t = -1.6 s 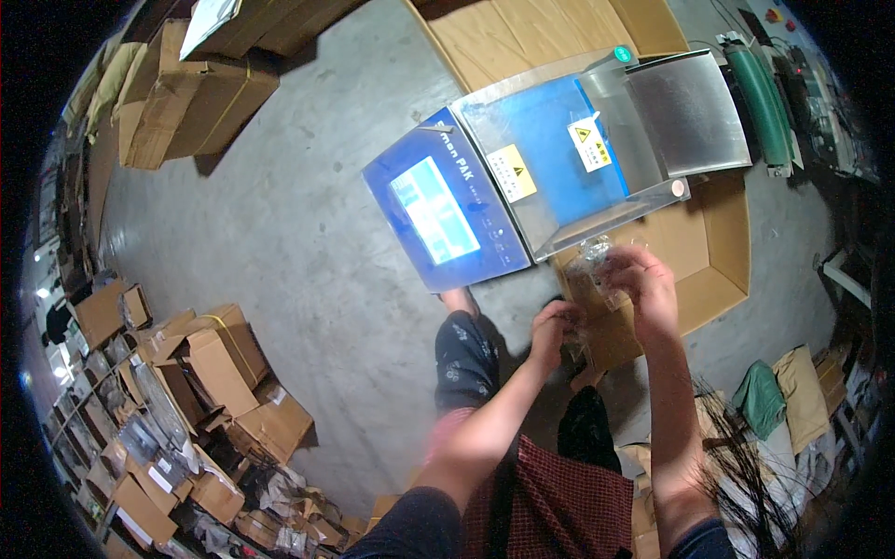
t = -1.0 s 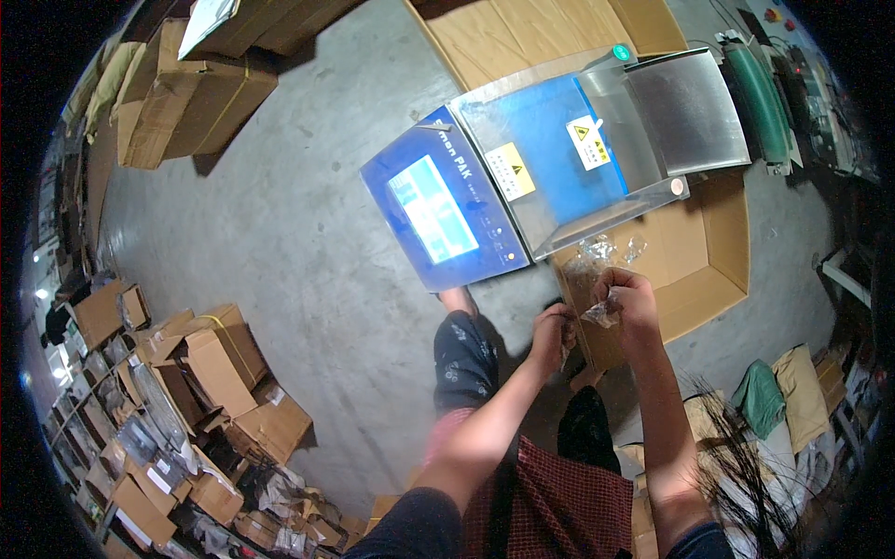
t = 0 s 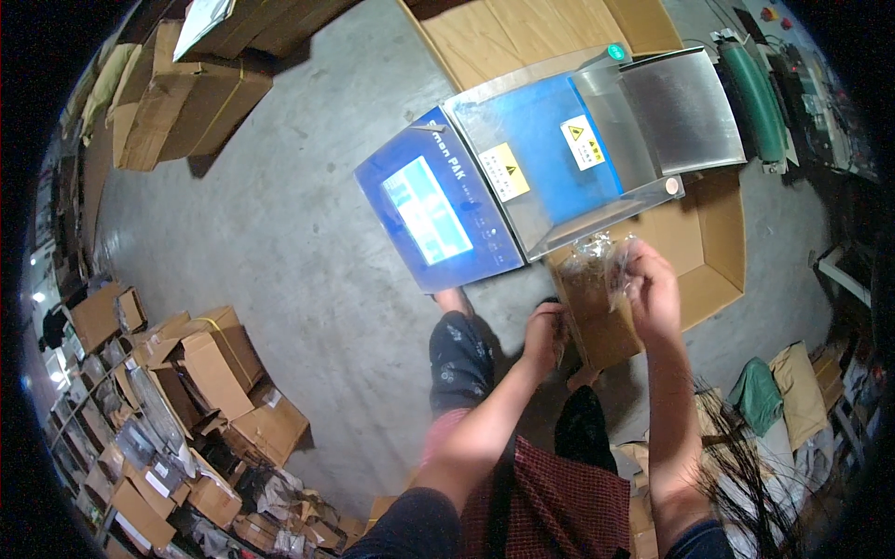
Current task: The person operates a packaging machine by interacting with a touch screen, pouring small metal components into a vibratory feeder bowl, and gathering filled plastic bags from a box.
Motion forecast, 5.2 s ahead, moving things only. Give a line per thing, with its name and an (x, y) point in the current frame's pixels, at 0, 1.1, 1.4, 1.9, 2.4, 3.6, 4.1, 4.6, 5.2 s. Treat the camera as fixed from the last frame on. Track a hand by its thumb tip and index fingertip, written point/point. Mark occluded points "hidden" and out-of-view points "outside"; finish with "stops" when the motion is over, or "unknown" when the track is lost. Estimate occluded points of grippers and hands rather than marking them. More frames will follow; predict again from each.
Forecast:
small clear plastic bag of metal parts: (621, 274) (609, 175) (609, 175) hidden hidden hidden hidden hidden hidden
small clear plastic bag of metal parts: (562, 335) (577, 302) (581, 298) (581, 300) (647, 272) (662, 126) hidden hidden hidden
left hand: (557, 320)/(565, 310) (569, 306)/(577, 307) (572, 299)/(580, 299) (564, 307)/(577, 304) (547, 306)/(557, 306) (551, 298)/(559, 305) (557, 293)/(567, 299) (558, 296)/(560, 305) (547, 332)/(549, 328)
right hand: (633, 271)/(625, 274) (590, 295)/(596, 276) (592, 293)/(592, 271) (596, 296)/(595, 277) (668, 263)/(658, 243) (650, 549)/(594, 350) (670, 537)/(624, 321) outside/(519, 378) (561, 505)/(568, 495)

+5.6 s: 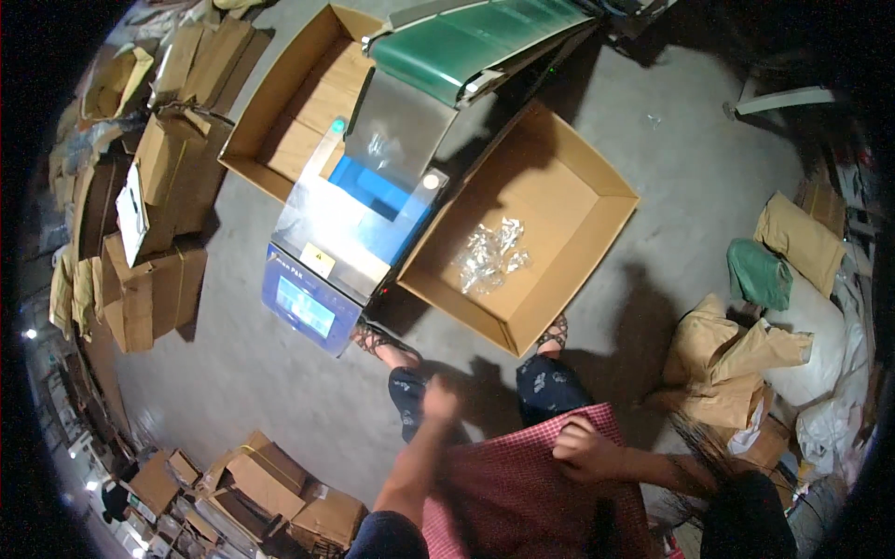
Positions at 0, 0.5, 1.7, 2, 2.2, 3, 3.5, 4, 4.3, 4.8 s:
left hand: (456, 383)/(448, 377) (475, 460)/(473, 448) (401, 535)/(399, 526) (376, 512)/(375, 506) (394, 521)/(397, 508) (420, 521)/(417, 511) (430, 529)/(435, 526) outside outside outside
right hand: (559, 467)/(558, 458) (564, 480)/(561, 473) (583, 472)/(573, 467) (597, 461)/(590, 446) (564, 502)/(556, 483) (574, 491)/(577, 485) (573, 536)/(577, 520) (575, 556)/(578, 536) (567, 557)/(569, 537) (597, 538)/(600, 529)

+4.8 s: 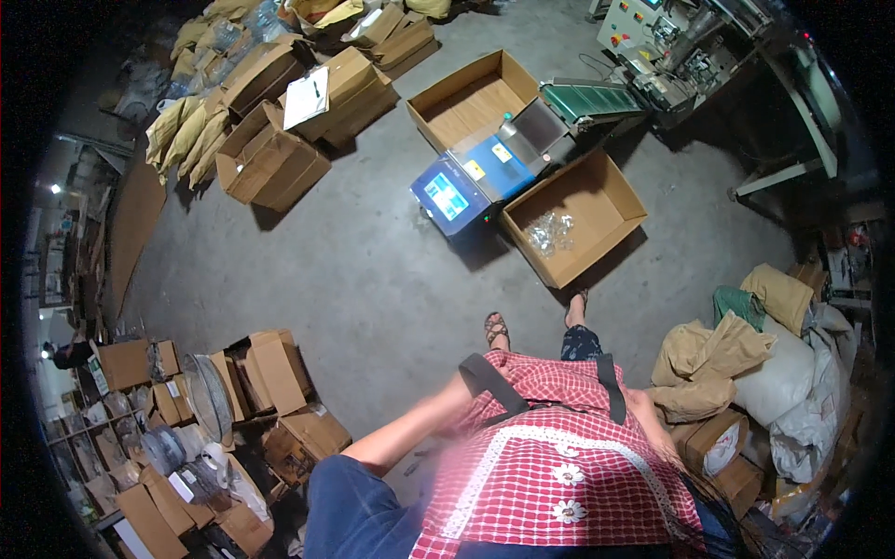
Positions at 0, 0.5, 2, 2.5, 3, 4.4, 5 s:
left hand: (504, 364)/(512, 377) (549, 352)/(556, 365) (546, 228)/(540, 225) (556, 213)/(553, 213) (556, 199)/(556, 200) (564, 204)/(563, 201) (562, 210)/(559, 205)
right hand: (617, 390)/(616, 396) (645, 371)/(642, 372) (566, 216)/(568, 213) (564, 209)/(559, 205) (574, 206)/(566, 194) (574, 208)/(568, 199) (568, 211)/(565, 206)

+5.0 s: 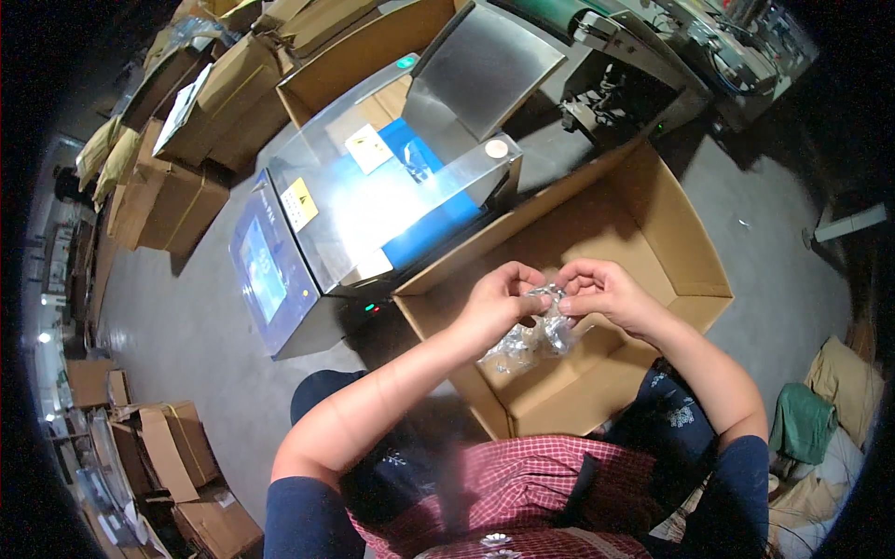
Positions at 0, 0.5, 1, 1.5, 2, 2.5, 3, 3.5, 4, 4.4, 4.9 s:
small clear plastic bag of metal parts: (554, 319) (552, 308) (565, 315) (509, 251) (533, 277) (535, 274) (538, 274) (527, 274) (510, 273) (248, 201) hidden
left hand: (549, 301)/(543, 283) (552, 310)/(546, 291) (562, 304)/(554, 292) (495, 233)/(510, 232) (528, 245)/(520, 239) (525, 244)/(518, 237) (532, 249)/(530, 238) (539, 264)/(543, 254) (509, 254)/(524, 261) (228, 129)/(219, 162) unknown
right hand: (564, 305)/(557, 289) (565, 296)/(562, 291) (576, 295)/(576, 286) unknown

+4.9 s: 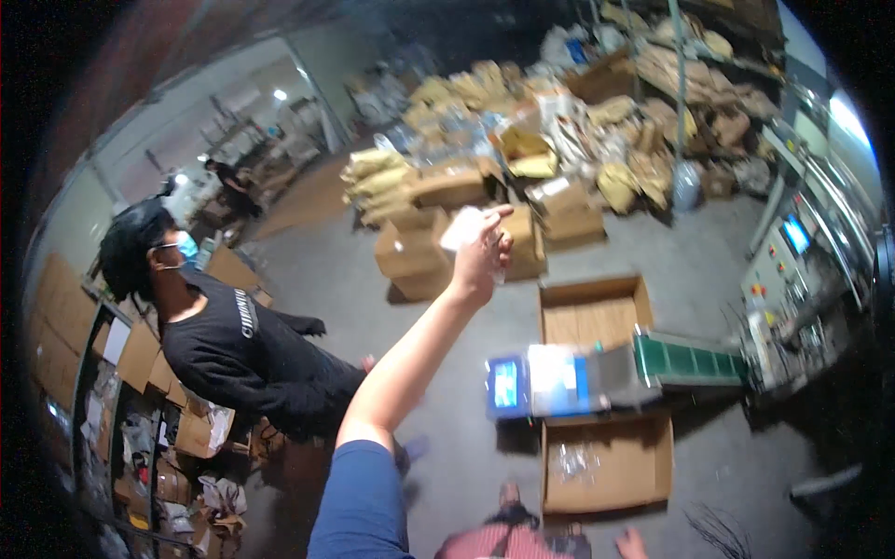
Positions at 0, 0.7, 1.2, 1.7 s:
left hand: (495, 219)/(508, 213) (453, 543)/(451, 526) (388, 456)/(385, 452) (368, 371)/(372, 378)
right hand: (616, 539)/(627, 528) outside/(626, 551) (514, 477)/(524, 475) (477, 342)/(485, 343)

